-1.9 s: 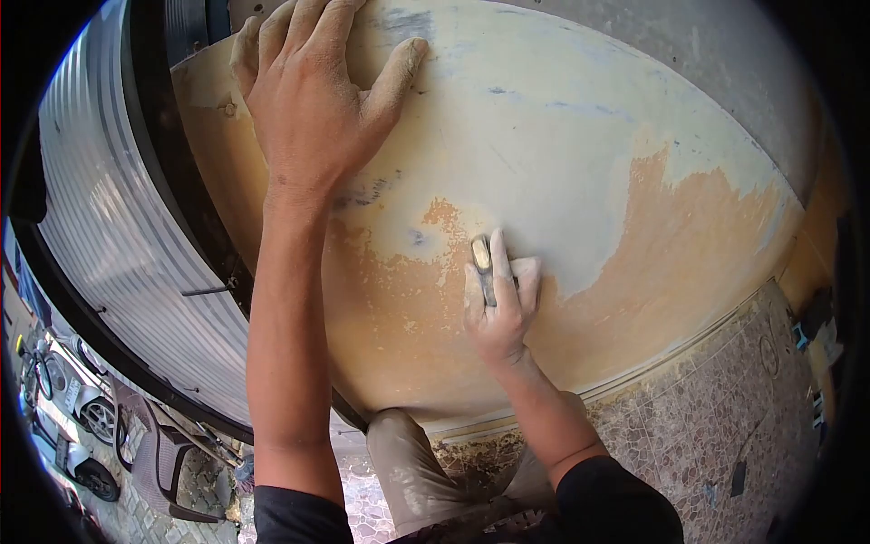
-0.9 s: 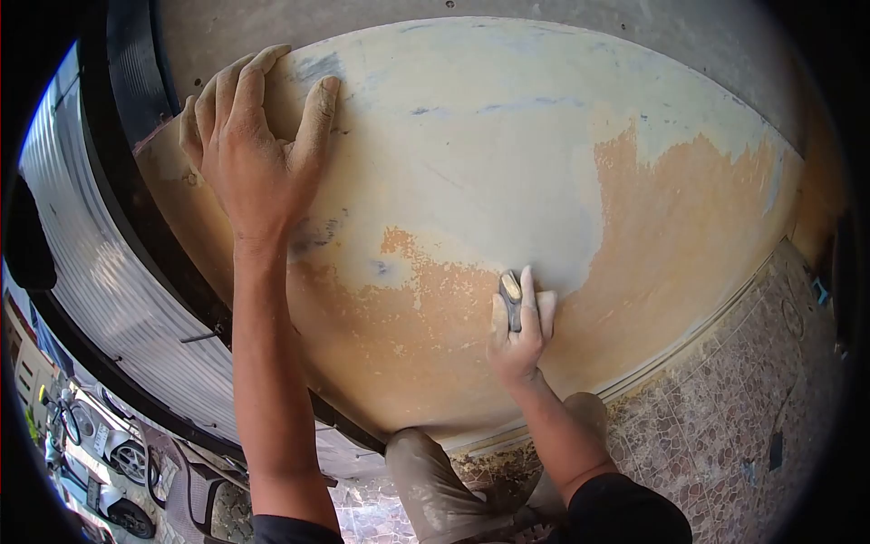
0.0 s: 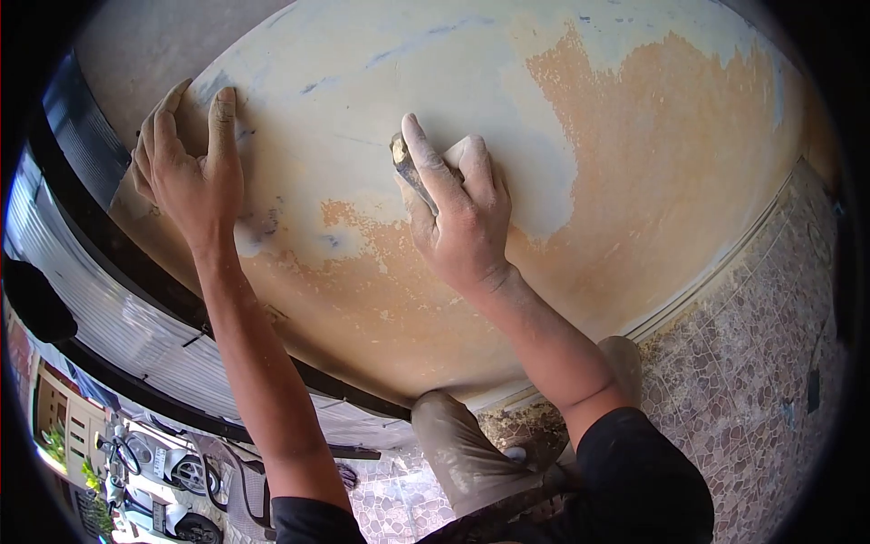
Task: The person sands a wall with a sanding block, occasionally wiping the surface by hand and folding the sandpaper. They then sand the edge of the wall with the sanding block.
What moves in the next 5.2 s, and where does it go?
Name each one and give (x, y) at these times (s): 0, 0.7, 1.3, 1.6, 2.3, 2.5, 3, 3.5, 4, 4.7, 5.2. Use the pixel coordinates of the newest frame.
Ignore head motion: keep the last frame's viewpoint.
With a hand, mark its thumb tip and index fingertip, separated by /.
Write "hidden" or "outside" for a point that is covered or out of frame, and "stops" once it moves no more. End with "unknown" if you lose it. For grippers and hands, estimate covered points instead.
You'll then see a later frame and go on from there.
sanding block wrapped in dark sandpaper: (412, 171) (434, 303) (532, 414) (539, 408) (545, 401) (544, 401) (516, 373) (447, 380) (415, 383) (178, 235) (157, 193)
left hand: (229, 94)/(184, 84) (219, 114)/(175, 93) (524, 321)/(518, 277) (421, 277)/(363, 241) (330, 225)/(232, 218) (286, 207)/(189, 218) (471, 370)/(433, 324) (433, 379)/(412, 321) (379, 383)/(395, 353) (191, 238)/(167, 243) (171, 208)/(152, 212)
right hand: (423, 196)/(418, 140) (430, 305)/(423, 271) (521, 401)/(523, 381) (528, 394)/(529, 378) (537, 385)/(538, 372) (537, 384)/(537, 371) (510, 351)/(506, 340) (451, 345)/(424, 336) (418, 349)/(384, 366) (215, 120)/(212, 68) (216, 123)/(215, 71)

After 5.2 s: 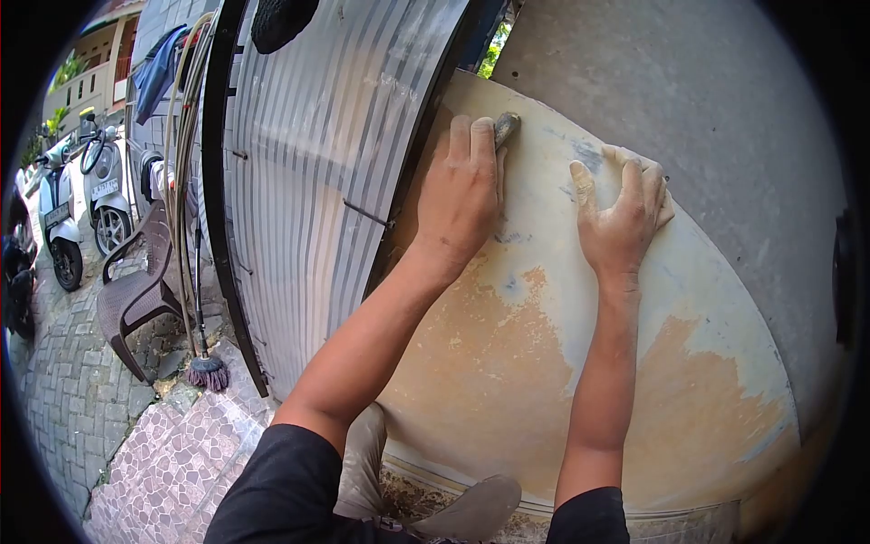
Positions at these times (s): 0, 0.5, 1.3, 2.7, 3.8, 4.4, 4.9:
sanding block wrapped in dark sandpaper: (503, 133) (500, 140) (490, 142) (484, 140) (467, 164) (465, 204) (474, 236)
left hand: (493, 151)/(483, 131) (486, 159)/(486, 105) (475, 165)/(476, 113) (473, 167)/(469, 111) (458, 194)/(451, 141) (458, 220)/(454, 170) (468, 251)/(469, 205)
right hand: (572, 169)/(605, 152) (567, 169)/(604, 152) (565, 164)/(605, 150) (534, 170)/(571, 132) stops

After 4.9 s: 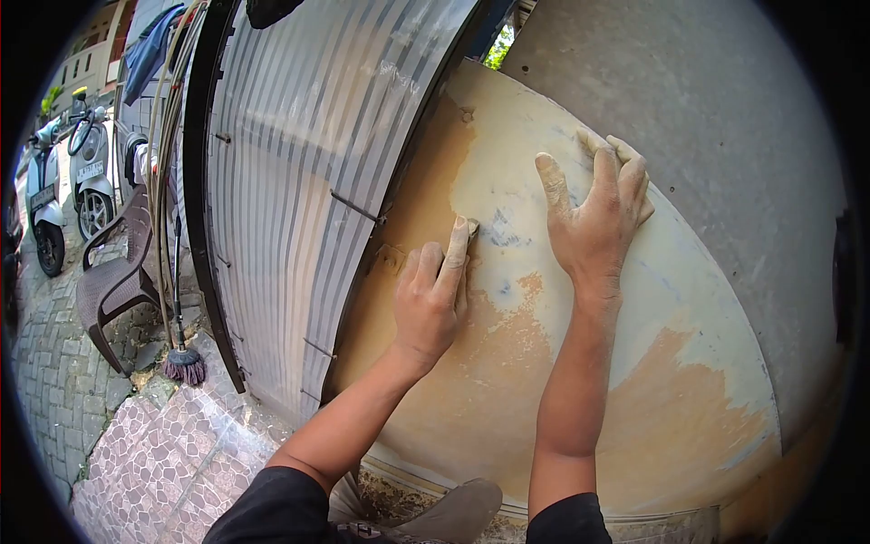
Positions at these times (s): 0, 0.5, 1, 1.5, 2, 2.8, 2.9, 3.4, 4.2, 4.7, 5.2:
sanding block wrapped in dark sandpaper: (470, 237) (448, 236) (445, 244) (450, 240) (455, 178) (470, 215) (481, 216) (500, 284) (489, 294) (563, 253) (643, 343)
left hand: (463, 253)/(468, 204) (443, 250)/(441, 202) (441, 253)/(436, 209) (443, 255)/(438, 210) (451, 216)/(450, 166) (459, 248)/(464, 201) (467, 250)/(473, 203) (489, 296)/(514, 260) (493, 311)/(486, 250) (551, 225)/(543, 113) (594, 171)/(582, 120)
right hand: (540, 164)/(585, 136) (539, 163)/(584, 135) (542, 164)/(584, 136) (544, 163)/(586, 138) (546, 164)/(587, 140) (545, 164)/(586, 139) (545, 163)/(587, 138) (546, 163)/(587, 140) (474, 312)/(514, 265) (541, 257)/(584, 230) (615, 332)/(649, 328)

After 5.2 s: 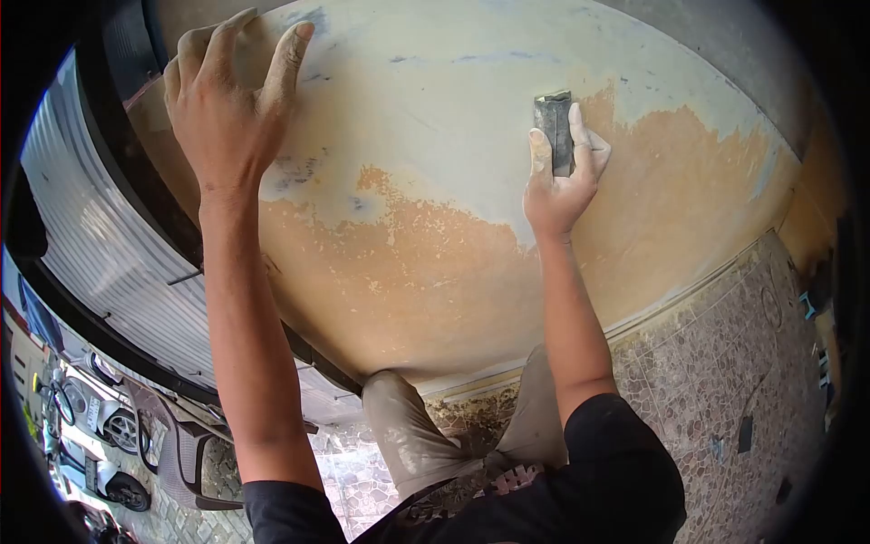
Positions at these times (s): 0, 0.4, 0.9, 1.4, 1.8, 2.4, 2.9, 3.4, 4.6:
sanding block wrapped in dark sandpaper: (555, 135) (557, 223) (495, 294) (495, 313) (658, 432) (702, 326) (763, 145) (760, 105) (744, 108)
left hand: (303, 39)/(254, 16) (287, 36)/(244, 17) (254, 27)/(220, 29) (264, 30)/(253, 50) (302, 44)/(291, 57) (315, 22)/(290, 31) outside outside (685, 58)/(688, 58)
right hand: (514, 146)/(550, 114) (531, 233)/(555, 213) (476, 300)/(504, 282) (485, 326)/(507, 297) (646, 419)/(664, 439) (721, 305)/(712, 307) (768, 136)/(751, 123) (754, 103)/(754, 95) (745, 114)/(739, 102)

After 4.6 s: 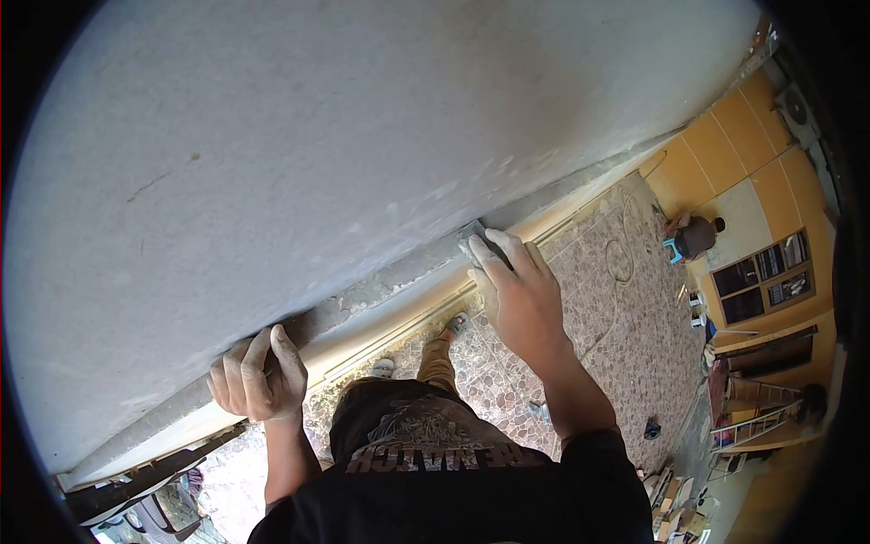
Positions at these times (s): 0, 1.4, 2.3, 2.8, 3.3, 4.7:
sanding block wrapped in dark sandpaper: (487, 248) (506, 245) (547, 214) (586, 189) (550, 204) (586, 188)
left hand: (269, 323)/(266, 336) (428, 309)/(429, 277) (443, 304)/(449, 277) (527, 255)/(536, 232) (524, 246)/(532, 232) (518, 234)/(527, 221)
right hand: (480, 264)/(482, 233) (509, 278)/(502, 240) (541, 236)/(543, 209) (573, 210)/(574, 186) (561, 226)/(560, 199) (582, 209)/(584, 185)

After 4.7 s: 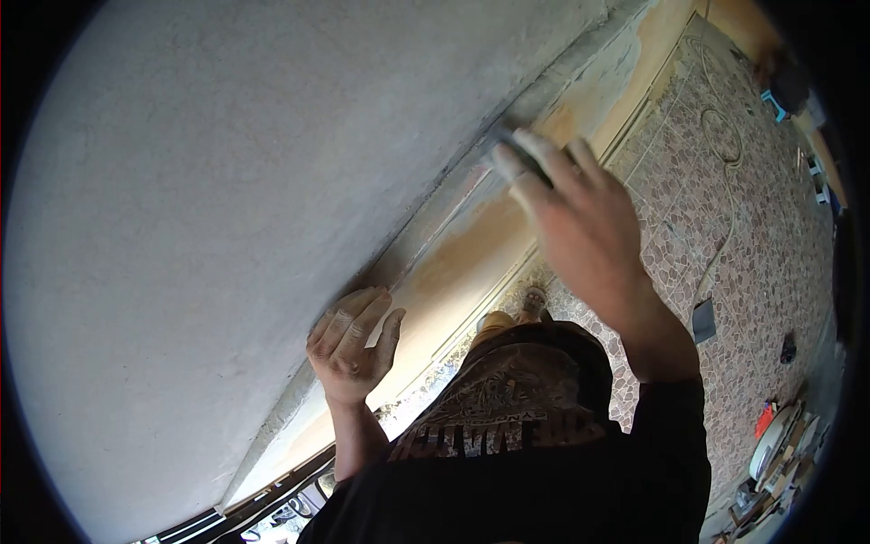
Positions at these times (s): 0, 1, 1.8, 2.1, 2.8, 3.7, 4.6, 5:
sanding block wrapped in dark sandpaper: (515, 155) (501, 173) (488, 194) (525, 164) (547, 114) (478, 194) (543, 107) (571, 77)
left hand: (399, 310)/(388, 302) (397, 307)/(390, 300) (400, 332)/(395, 326) (404, 326)/(397, 315) (439, 273)/(436, 257) (440, 275)/(435, 259) (460, 246)/(454, 226) (463, 233)/(455, 214)
right hand: (522, 199)/(507, 155) (503, 225)/(487, 179) (482, 241)/(464, 206) (517, 202)/(504, 166) (547, 160)/(529, 122) (510, 214)/(491, 174) (543, 148)/(532, 114) (579, 118)/(561, 83)

